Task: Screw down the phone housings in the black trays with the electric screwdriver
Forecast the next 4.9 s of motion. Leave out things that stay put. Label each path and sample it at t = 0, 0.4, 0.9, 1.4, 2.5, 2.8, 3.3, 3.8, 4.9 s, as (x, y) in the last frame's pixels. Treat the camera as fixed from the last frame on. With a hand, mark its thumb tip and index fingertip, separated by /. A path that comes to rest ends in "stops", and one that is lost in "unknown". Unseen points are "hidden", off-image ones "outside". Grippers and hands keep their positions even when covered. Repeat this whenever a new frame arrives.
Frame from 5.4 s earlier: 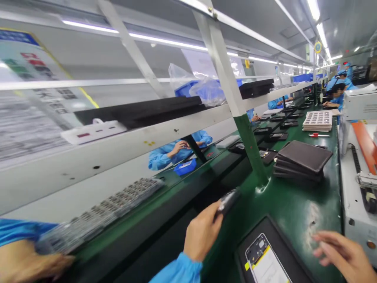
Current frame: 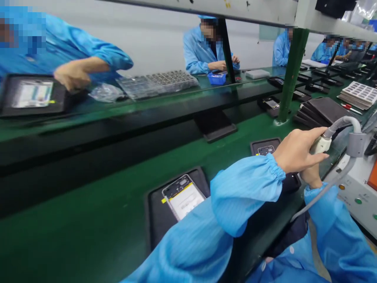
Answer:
white electric screwdriver: (320, 147) (300, 144) (301, 146) (301, 146) (295, 146) (301, 150) (307, 153) hidden hidden
black foam phone tray: (272, 161) (272, 161) (272, 161) (272, 161) (272, 161) (272, 161) (272, 161) (272, 161) (266, 178)
phone with yellow tab: (268, 153) (268, 153) (268, 153) (268, 153) (268, 153) (268, 153) (268, 153) (264, 167) (259, 180)
left hand: (326, 156)/(332, 134) (305, 153)/(310, 133) (305, 153)/(309, 135) (304, 154)/(309, 134) (301, 151)/(300, 134) (288, 150)/(284, 135) (219, 168)/(215, 163) (138, 225)/(141, 218) (262, 200)/(254, 191)
right hand: (293, 151)/(292, 145) (281, 150)/(285, 138) (281, 153)/(284, 139) (281, 153)/(283, 142) (276, 153)/(277, 147) unknown

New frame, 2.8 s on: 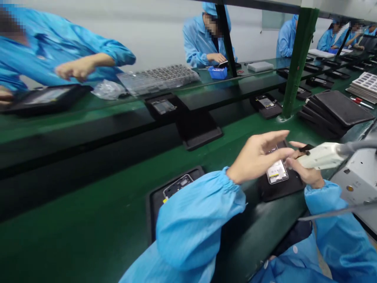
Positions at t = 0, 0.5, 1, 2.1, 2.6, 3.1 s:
black foam phone tray: (279, 171) (279, 171) (279, 171) (273, 178) outside hidden
phone with yellow tab: (276, 167) (276, 167) (265, 170) (260, 185) hidden hidden
black foam phone tray: (171, 200) (171, 200) (171, 200) (171, 200) (171, 200) (157, 256)
phone with yellow tab: (180, 189) (180, 189) (180, 189) (180, 189) (180, 189) (130, 246)
left hand: (293, 154)/(289, 135) (219, 170)/(215, 163) (139, 225)/(143, 218) (265, 203)/(257, 192) unknown

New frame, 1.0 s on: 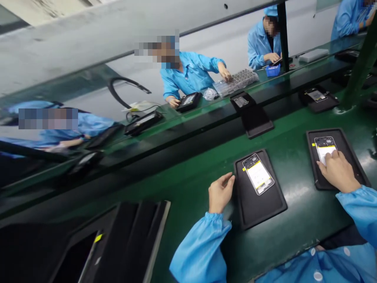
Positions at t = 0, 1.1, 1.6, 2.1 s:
black foam phone tray: (336, 160) (334, 165) (158, 211) (43, 266)
phone with yellow tab: (328, 154) (326, 166) (146, 214) (38, 279)
left hand: (234, 176)/(234, 173) (325, 185)/(312, 175) (78, 271)/(106, 246) (156, 201)/(152, 195)

